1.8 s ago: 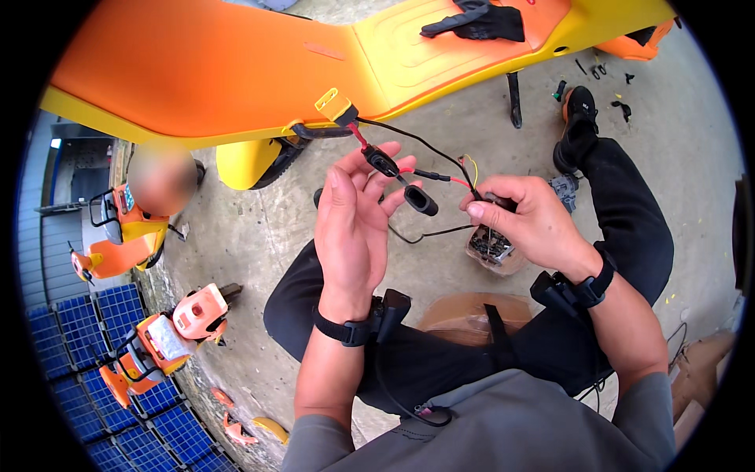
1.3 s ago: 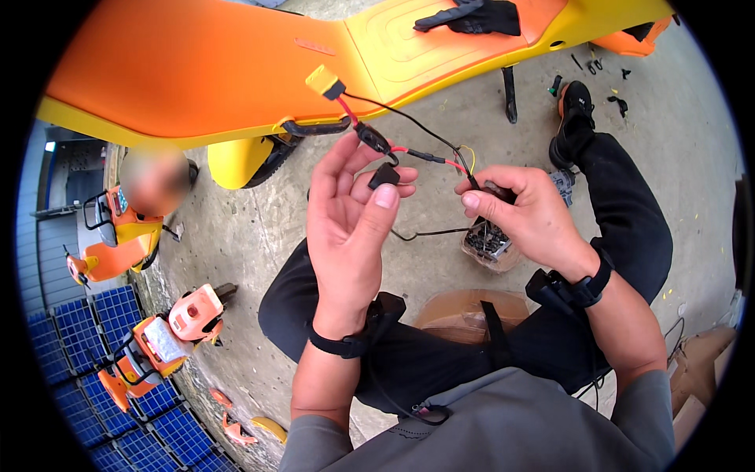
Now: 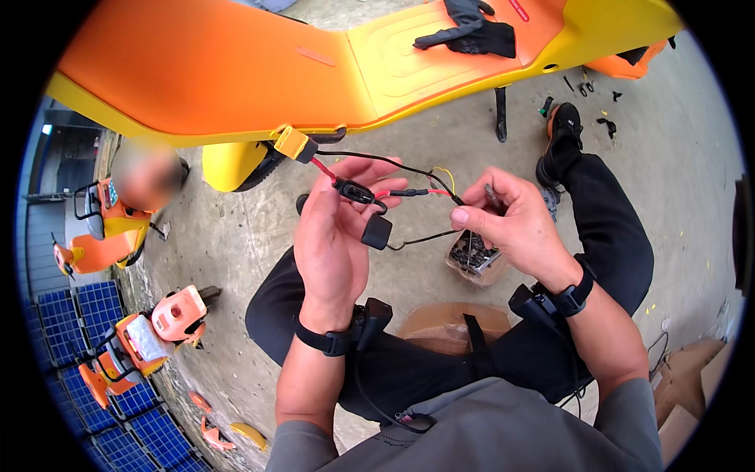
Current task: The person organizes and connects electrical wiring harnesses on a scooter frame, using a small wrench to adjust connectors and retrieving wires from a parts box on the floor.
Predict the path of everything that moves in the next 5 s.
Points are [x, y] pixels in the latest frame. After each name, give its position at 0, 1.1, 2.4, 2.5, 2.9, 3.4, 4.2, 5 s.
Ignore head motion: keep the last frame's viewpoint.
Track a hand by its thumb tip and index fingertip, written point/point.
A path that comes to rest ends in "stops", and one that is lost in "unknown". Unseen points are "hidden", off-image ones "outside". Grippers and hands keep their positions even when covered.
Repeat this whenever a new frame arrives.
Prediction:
black wiring harness with yellow plug, fuse holder and red leads: [454, 198] [409, 184] [386, 194] [383, 189] [382, 194] [389, 198] [384, 192] [372, 220]
left hand: [327, 180]/[369, 157] [324, 162]/[356, 161] [270, 162]/[280, 128] [269, 162]/[278, 128] [272, 163]/[289, 140] [283, 160]/[302, 145] [284, 163]/[297, 144] [322, 171]/[338, 163]
right hand: [456, 214]/[469, 211] [466, 220]/[466, 195] [442, 245]/[446, 243] [443, 245]/[447, 243] [447, 243]/[446, 238] [447, 247]/[446, 246] [443, 241]/[443, 241] [453, 224]/[455, 222]

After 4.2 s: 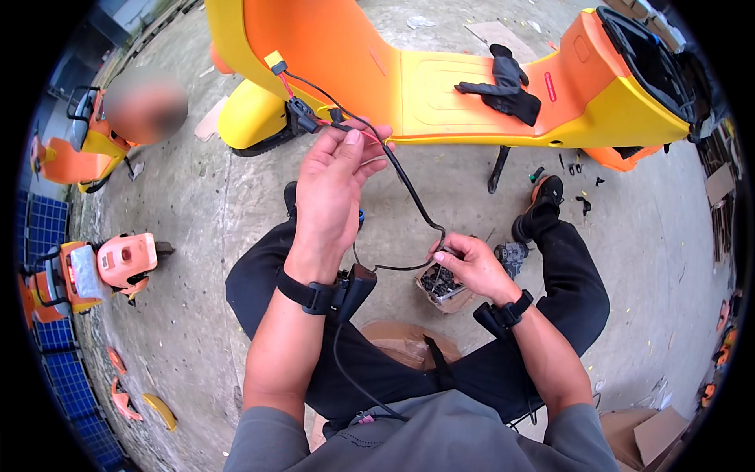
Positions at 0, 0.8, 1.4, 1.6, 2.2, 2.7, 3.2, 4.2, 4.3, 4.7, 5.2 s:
black wiring harness with yellow plug, fuse holder and red leads: [413, 195] [414, 210] [412, 231] [407, 226] [392, 233] [403, 236] [473, 238] [462, 261] [462, 261] [443, 247] [430, 239]
left hand: [353, 133]/[370, 123] [390, 154]/[402, 153] [417, 180]/[430, 191] [402, 167]/[414, 180] [399, 162]/[406, 179] [407, 166]/[412, 186] [462, 221]/[464, 218] [465, 235]/[468, 237] [465, 235]/[469, 237] [450, 210]/[451, 208] [432, 178]/[431, 180]
right hand: [437, 256]/[435, 257] [448, 244]/[447, 244] [459, 215]/[455, 213] [478, 214]/[474, 219] [468, 239]/[469, 250] [481, 237]/[474, 252] [488, 227]/[482, 243] [483, 227]/[476, 239] [483, 227]/[475, 239] [514, 205]/[507, 203] [471, 260]/[469, 260]

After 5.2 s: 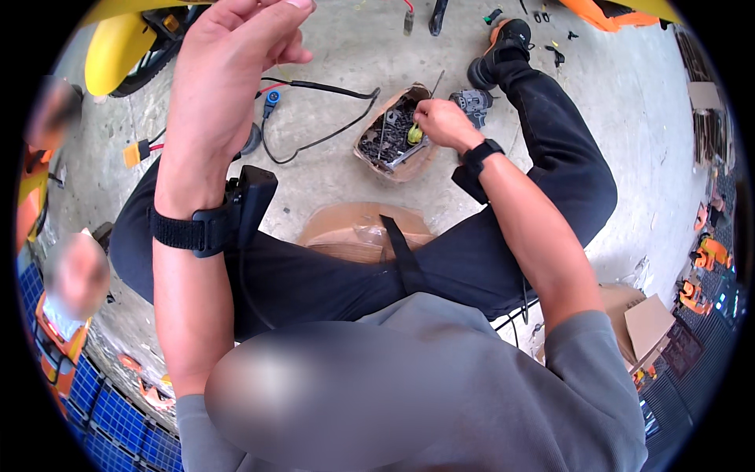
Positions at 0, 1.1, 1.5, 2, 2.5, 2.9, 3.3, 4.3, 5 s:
black wiring harness with yellow plug, fuse holder and red leads: [324, 87] [322, 77] [330, 77] [313, 76] [312, 81] [325, 77] [361, 74] [371, 49] [373, 66]
small silver open-end wrench: hidden hidden hidden hidden [400, 153] [417, 42] [386, 40] [432, 28] [412, 46]
left hand: outside [287, 9]/[298, 15] [293, 19]/[300, 28] [301, 23]/[306, 32] [281, 20]/[309, 20] [319, 12]/[330, 22] [350, 16]/[358, 33] [368, 61]/outside [365, 51]/[376, 16]
right hand: [419, 114]/[418, 115] [393, 152]/[401, 155] [396, 162]/[397, 162] [397, 161]/[400, 160] [404, 150]/[412, 149] [419, 55]/[422, 61] [395, 51]/[393, 54] [429, 26]/[432, 70] [414, 56]/[414, 78]

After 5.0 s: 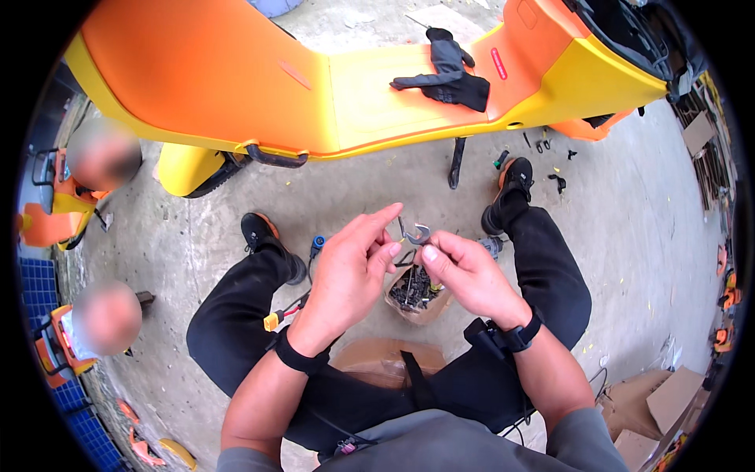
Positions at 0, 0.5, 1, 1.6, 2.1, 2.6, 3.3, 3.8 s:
black wiring harness with yellow plug, fuse holder and red leads: [399, 260] [394, 249] [405, 254] [408, 254] [378, 291] [396, 285] [396, 281] [377, 272]
small silver open-end wrench: [425, 242] [424, 253] [426, 248] [418, 239] [484, 197] [442, 239] [440, 229] [419, 249]
left hand: [394, 247]/[401, 219] [398, 250]/[400, 236] [403, 257]/[399, 260] [401, 249]/[398, 252] [383, 258]/[379, 268] [404, 258]/[405, 273] [399, 251]/[395, 254] [358, 228]/[365, 229]
right hand: [425, 252]/[427, 264] [422, 261]/[430, 265] [424, 257]/[424, 268] [422, 246]/[434, 251] [474, 204]/[474, 219] [413, 260]/[414, 250] [420, 247]/[421, 239] [421, 260]/[419, 248]

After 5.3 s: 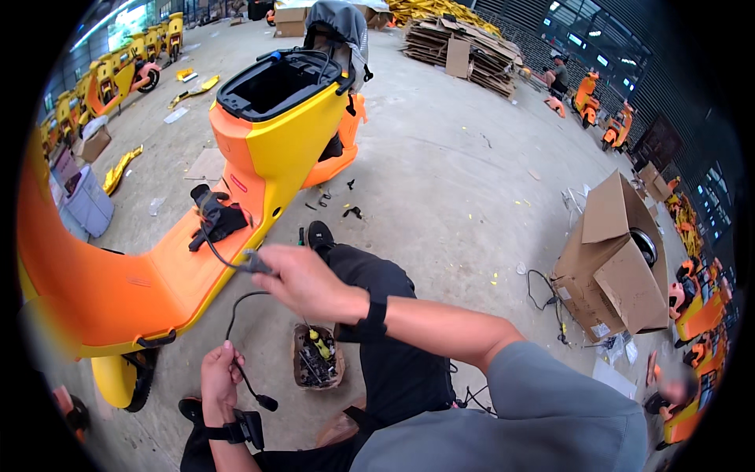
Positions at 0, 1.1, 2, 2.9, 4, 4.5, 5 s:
black wiring harness with yellow plug, fuse holder and red leads: [242, 297] [220, 343] [247, 332] [236, 394] [505, 447] [562, 400] [533, 353]
small silver open-end wrench: [262, 265] [336, 357] hidden [316, 359] stops
left hand: [229, 341]/[239, 353] [232, 339]/[237, 341] [265, 338]/[268, 346] [137, 365]/[142, 364] [247, 304]/[247, 309] [236, 304]/[234, 306] [250, 335]/[251, 333]
right hand: [258, 280]/[264, 269] [322, 347]/[326, 350] [271, 359]/[274, 345] [284, 403]/[283, 397] [517, 461]/[521, 463] [562, 418]/[562, 421] [548, 364]/[546, 361]

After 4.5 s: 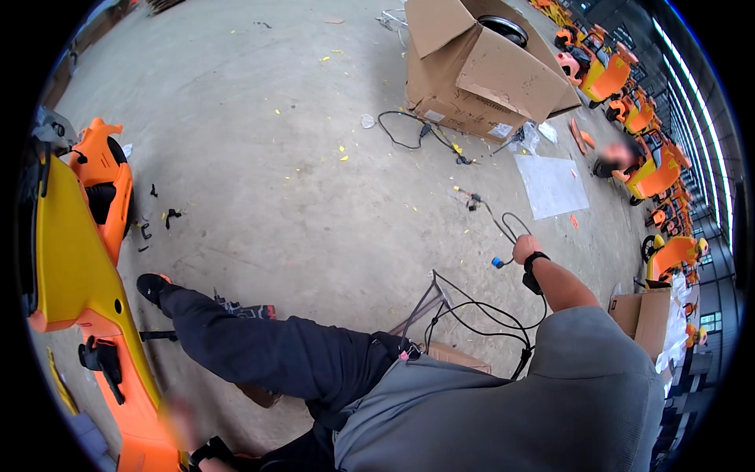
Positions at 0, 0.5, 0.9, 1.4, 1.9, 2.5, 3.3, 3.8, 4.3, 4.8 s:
black wiring harness with yellow plug, fuse holder and red leads: [505, 230] [439, 204] [368, 194] [385, 166] [397, 151] [275, 199] [290, 197] [293, 203] [295, 209] [314, 195]
black wiring harness with blue plug: [421, 130] [421, 130] [421, 130] [421, 130] [421, 130] [287, 190] [312, 210] [312, 224] [312, 230] [330, 222]
left hand: [178, 398]/[180, 399] [208, 406]/[208, 402] [199, 407]/[201, 400] [234, 412]/[226, 408] [260, 400]/[255, 401] [258, 390]/[257, 386] [270, 389]/[272, 392] [271, 386]/[275, 389] [269, 386]/[273, 386] [265, 381]/[258, 375]
right hand: [518, 249]/[520, 250] [462, 206]/[459, 204] [381, 197]/[383, 193] [404, 168]/[404, 166] [403, 157]/[407, 155] [283, 215]/[290, 213] [306, 199]/[302, 192] [305, 205]/[308, 198] [301, 218]/[309, 214] [316, 210]/[320, 209]

